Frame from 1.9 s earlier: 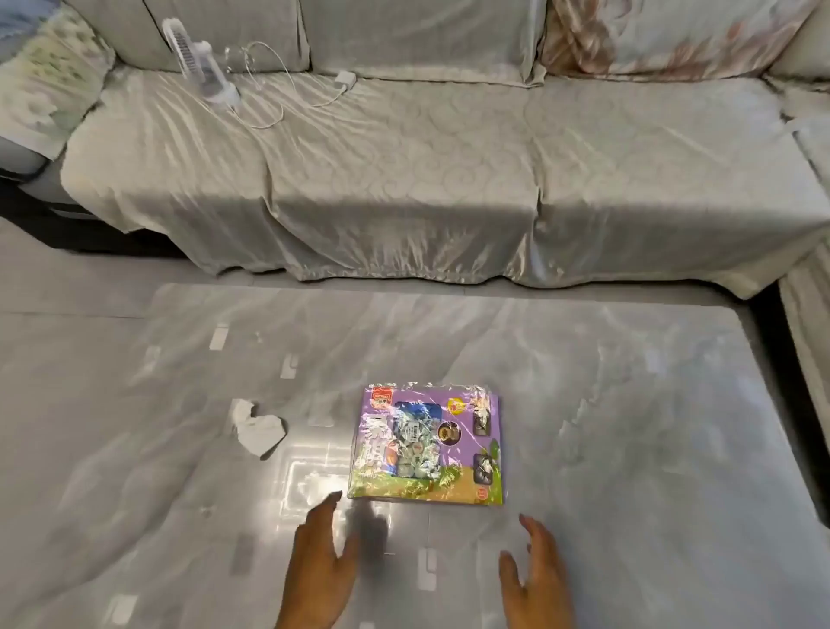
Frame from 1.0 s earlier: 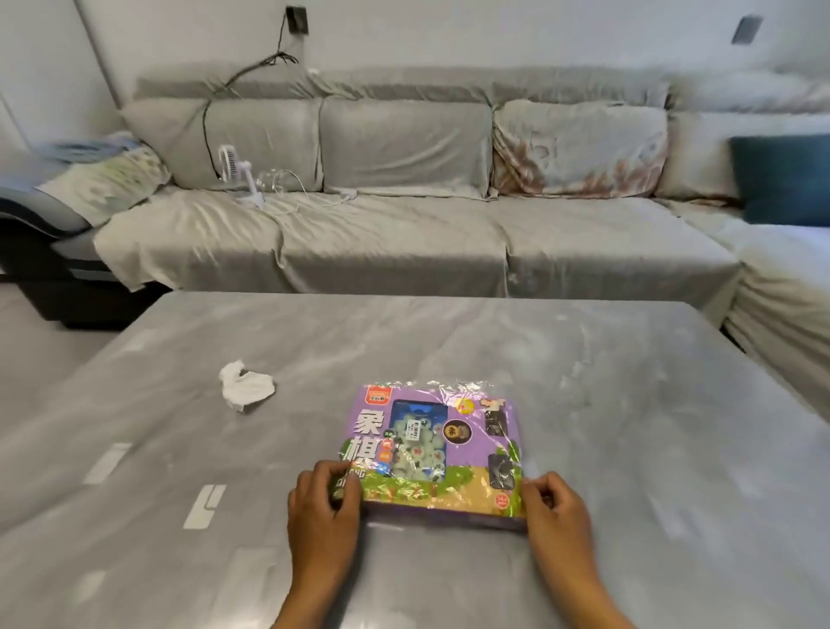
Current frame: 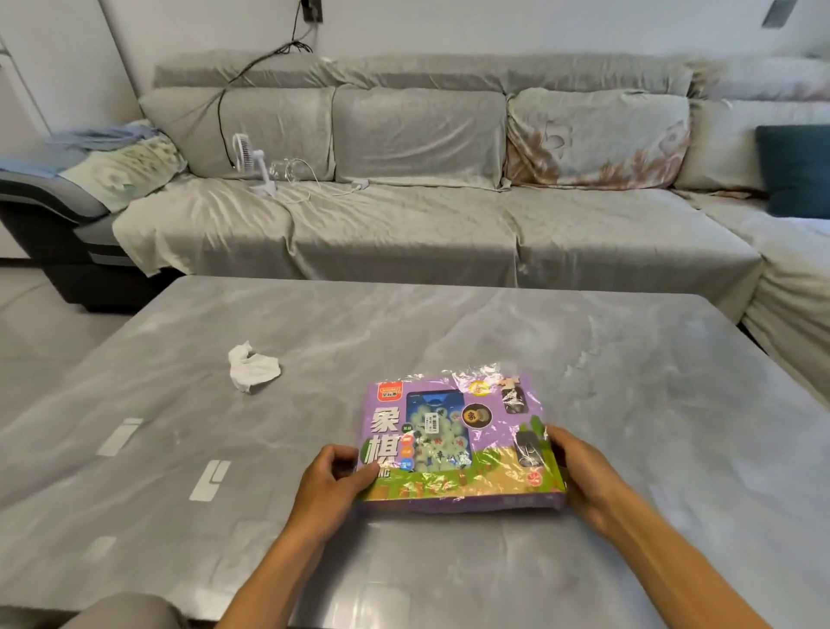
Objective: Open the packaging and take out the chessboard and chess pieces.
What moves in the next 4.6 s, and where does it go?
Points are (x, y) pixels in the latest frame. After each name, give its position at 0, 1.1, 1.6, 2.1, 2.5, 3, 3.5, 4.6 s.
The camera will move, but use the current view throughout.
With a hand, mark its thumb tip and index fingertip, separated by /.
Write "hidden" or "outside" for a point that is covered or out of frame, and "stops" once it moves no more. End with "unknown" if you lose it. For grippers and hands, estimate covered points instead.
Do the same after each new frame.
purple chess set box: (459, 442) (464, 438) (456, 444) (470, 439) (476, 432) (479, 431) (511, 423) (474, 446)
clear plastic wrapper: (456, 438) (454, 436) (446, 447) (461, 444) (463, 440) (453, 443) (428, 468) (196, 397)
blue lidded case of chess pieces: (437, 432) (446, 423) (438, 428) (454, 427) (458, 416) (465, 411) (496, 407) (453, 434)
bunch of metal ring puzzles: (521, 425) (532, 428) (525, 433) (537, 426) (546, 422) (547, 421) (578, 416) (538, 435)
left hand: (374, 463)/(361, 458) (351, 444)/(359, 460) (371, 459)/(372, 443) (372, 451)/(373, 443) (390, 464)/(385, 454) (357, 467)/(366, 468) (335, 478)/(327, 449) (392, 483)/(391, 443)
right hand: (533, 427)/(517, 446) (533, 444)/(526, 454) (527, 447)/(526, 446) (546, 433)/(545, 426) (553, 431)/(551, 425) (549, 427)/(554, 429) (575, 430)/(587, 420) (546, 443)/(543, 448)

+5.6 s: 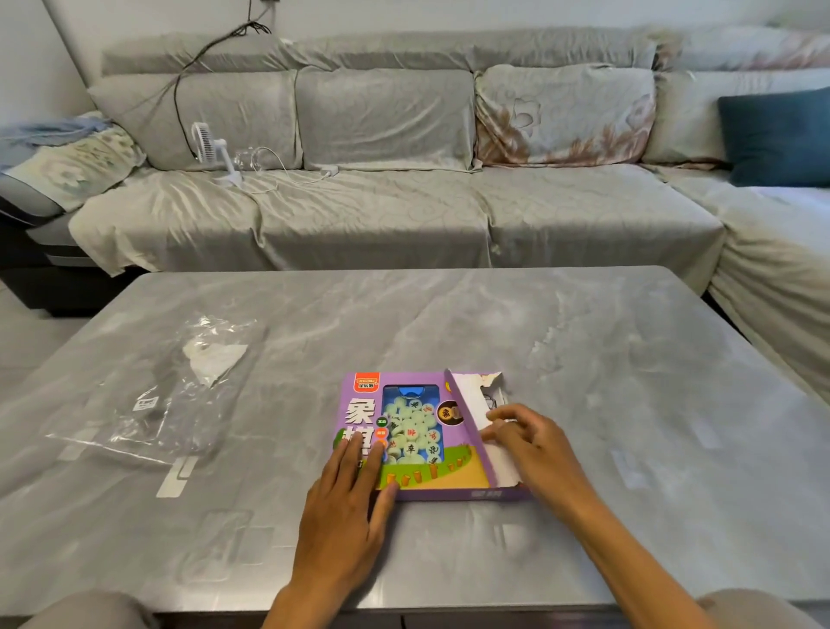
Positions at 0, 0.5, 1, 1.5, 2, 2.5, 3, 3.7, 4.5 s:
purple chess set box: (427, 434) (427, 434) (398, 420) (343, 382) (360, 316) (309, 284) (301, 289) stops
clear plastic packaging tray: hidden (497, 403) (546, 424) (536, 418) (514, 417) (460, 418) (446, 413) (411, 434) (419, 435)
blue lidded case of chess pieces: (412, 424) (412, 424) (525, 416) (530, 407) (506, 406) (451, 408) (436, 408) (405, 426) (407, 428)
white foldable chessboard sheet: hidden hidden hidden (482, 397) (460, 395) (402, 400) (392, 399) (357, 418) (351, 417)
bunch of metal ring puzzles: (493, 396) (493, 396) (587, 414) (603, 414) (576, 404) (512, 394) (504, 396) (473, 404) (531, 421)
left hand: (396, 483)/(378, 439) (403, 487)/(390, 448) (341, 466)/(330, 434) (341, 443)/(356, 410) (348, 344)/(364, 321) (307, 308)/(317, 291) (387, 389)/(387, 373) (373, 463)/(368, 414) (377, 461)/(370, 420)
right hand: (493, 430)/(485, 429) (500, 444)/(509, 429) (613, 433)/(607, 414) (622, 436)/(622, 417) (586, 421)/(589, 403) (535, 419)/(528, 396) (527, 420)/(519, 398) (483, 427)/(486, 429) (523, 381)/(531, 408)

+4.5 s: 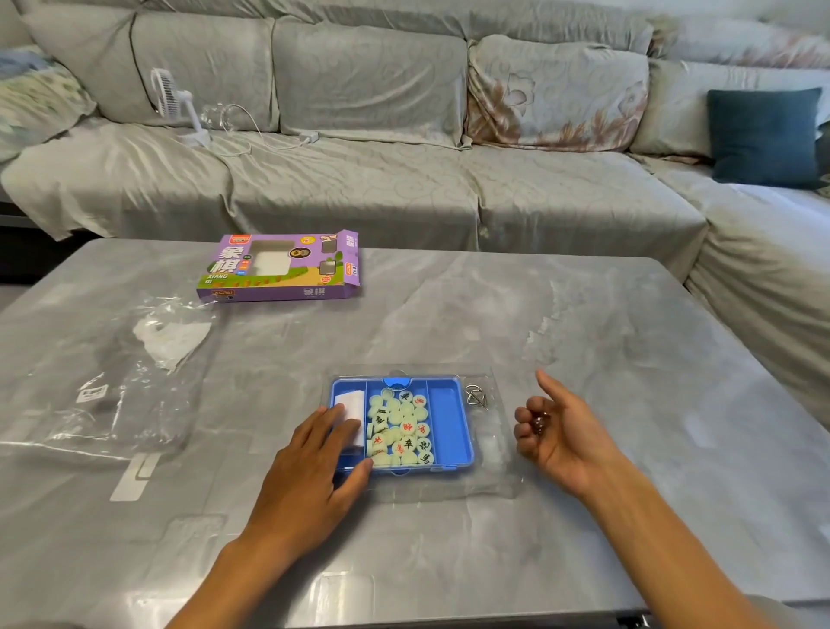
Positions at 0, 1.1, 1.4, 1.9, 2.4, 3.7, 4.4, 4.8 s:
bunch of metal ring puzzles: (538, 421) (446, 402) (333, 451) (294, 436) (286, 450) (288, 442) (293, 448) (292, 459)
left hand: (372, 464)/(360, 415) (369, 405)/(392, 405) (325, 410)/(362, 413) (294, 406)/(309, 411) (302, 417)/(306, 416) (277, 407)/(307, 410) (282, 412)/(312, 414) (282, 422)/(314, 425)
right hand: (528, 377)/(538, 407) (419, 381)/(432, 406) (339, 411)/(322, 437) (352, 416)/(343, 391) (359, 404)/(354, 406) (354, 448)/(356, 427) (390, 504)/(392, 462) (385, 599)/(400, 530)

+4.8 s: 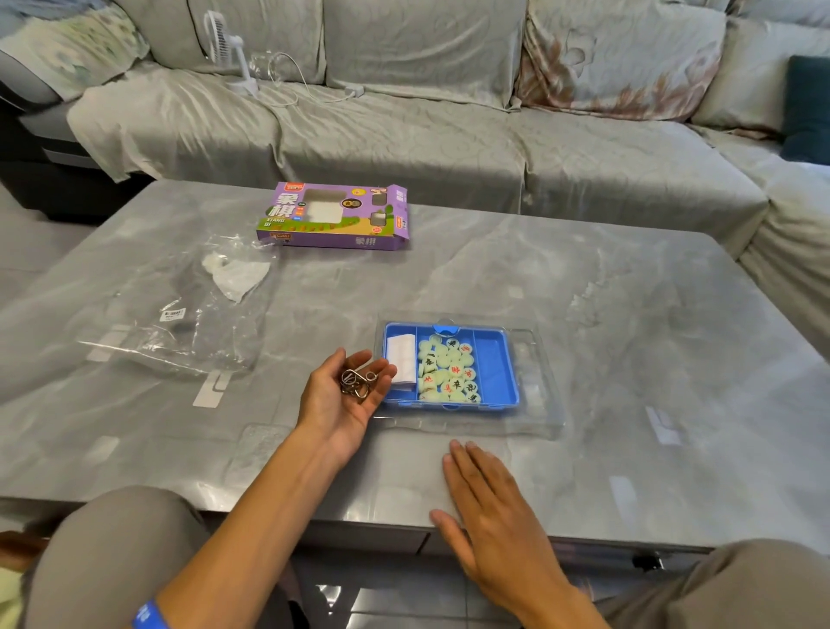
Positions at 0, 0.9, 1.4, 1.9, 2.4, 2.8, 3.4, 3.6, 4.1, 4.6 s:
blue lidded case of chess pieces: (449, 367) (449, 367) (449, 367) (449, 367) (451, 368) (453, 367) (544, 332) (530, 365) (526, 370) (502, 350)
white foldable chessboard sheet: (401, 359) (401, 359) (401, 359) (401, 359) (407, 357) (407, 354) (535, 281) (525, 318) (514, 319) (493, 296)
bunch of metal ring puzzles: (357, 381) (385, 403) (321, 342) (310, 261) (317, 262) stops
small folded paper leaflet: hidden hidden hidden hidden hidden hidden (436, 369) (435, 361) (349, 283) (305, 290)
left hand: (347, 349)/(376, 354) (380, 364)/(409, 373) (316, 308)/(331, 312) (293, 232)/(305, 238) (426, 363)/(400, 316) (431, 358)/(400, 304) (436, 373)/(419, 355) (431, 369)/(411, 360) (312, 294)/(312, 301) (444, 330)/(430, 322)
right hand: (435, 508)/(446, 456) (399, 408)/(390, 390) (434, 407)/(427, 388) (437, 410)/(426, 400) (438, 335)/(447, 325) (418, 337)/(449, 318) (572, 310)/(576, 315) (564, 343)/(568, 348) (557, 343)/(559, 342) (539, 335)/(537, 330)

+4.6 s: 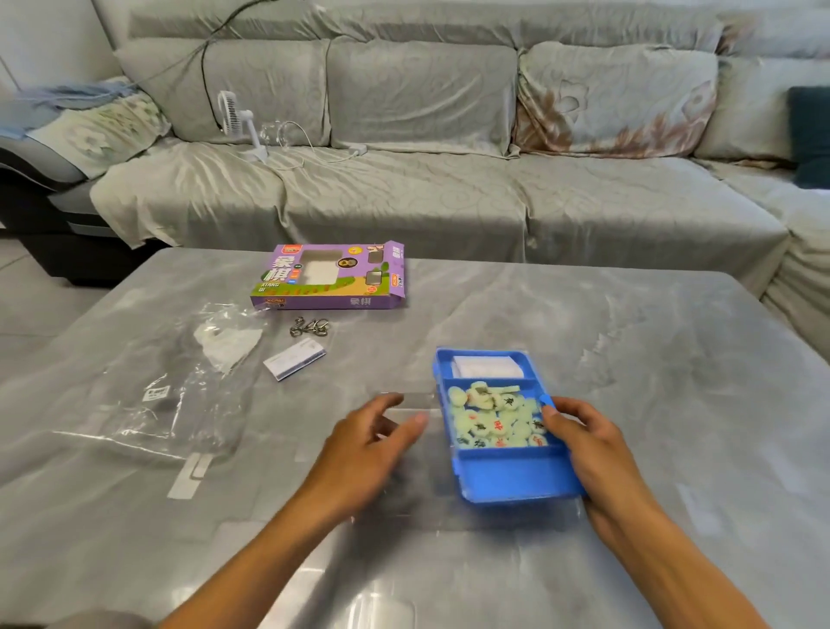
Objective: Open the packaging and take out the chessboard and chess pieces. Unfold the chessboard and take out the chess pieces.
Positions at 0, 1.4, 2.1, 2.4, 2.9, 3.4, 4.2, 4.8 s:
clear plastic packaging tray: (447, 460) (473, 283) stops
blue lidded case of chess pieces: (502, 424) (401, 407) (427, 467) (437, 481) (452, 498) (454, 504) (465, 503) (693, 467)
white foldable chessboard sheet: (486, 367) (421, 361) (467, 436) (486, 464) (510, 491) (510, 491) (548, 469) (668, 423)
left hand: (429, 414)/(417, 400) (389, 373)/(398, 370) (431, 455)/(418, 415) (414, 561)/(434, 471) (419, 562)/(447, 479) (412, 421)/(417, 390) (391, 486)/(388, 460) (607, 442)/(606, 450)
right hand: (540, 410)/(538, 404) (499, 298)/(486, 291) (481, 505)/(467, 478) (455, 563)/(449, 518) (453, 568)/(465, 523) outside/(462, 572) (568, 468)/(574, 446) (692, 438)/(700, 416)

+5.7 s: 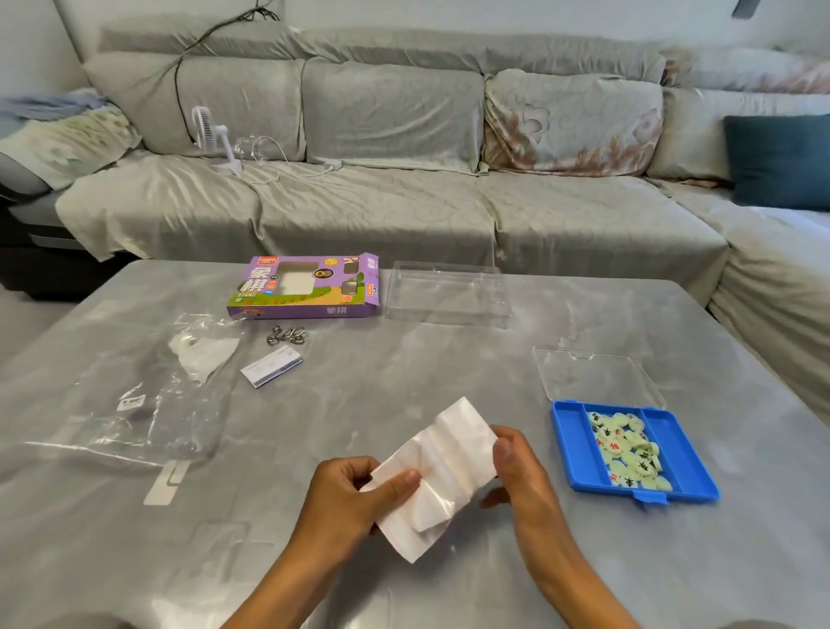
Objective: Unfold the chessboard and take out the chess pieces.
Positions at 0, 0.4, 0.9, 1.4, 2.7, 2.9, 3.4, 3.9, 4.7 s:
white foldable chessboard sheet: (434, 477) (430, 487) (467, 486) (469, 479) (425, 503) (421, 521) (412, 509) (411, 539) (415, 520)
left hand: (422, 480)/(395, 505) (424, 460)/(394, 496) (422, 486)/(372, 511) (421, 487)/(425, 483) (382, 465)/(362, 488) (406, 483)/(395, 465) (468, 512)/(438, 501) (473, 519)/(440, 489) (444, 499)/(441, 496)
right hand: (481, 441)/(467, 438) (471, 444)/(479, 428) (522, 434)/(517, 428) (482, 430)/(482, 438) (484, 469)/(477, 481) (464, 483)/(457, 497) (438, 469)/(442, 500) (440, 473)/(434, 481) (440, 480)/(429, 496)

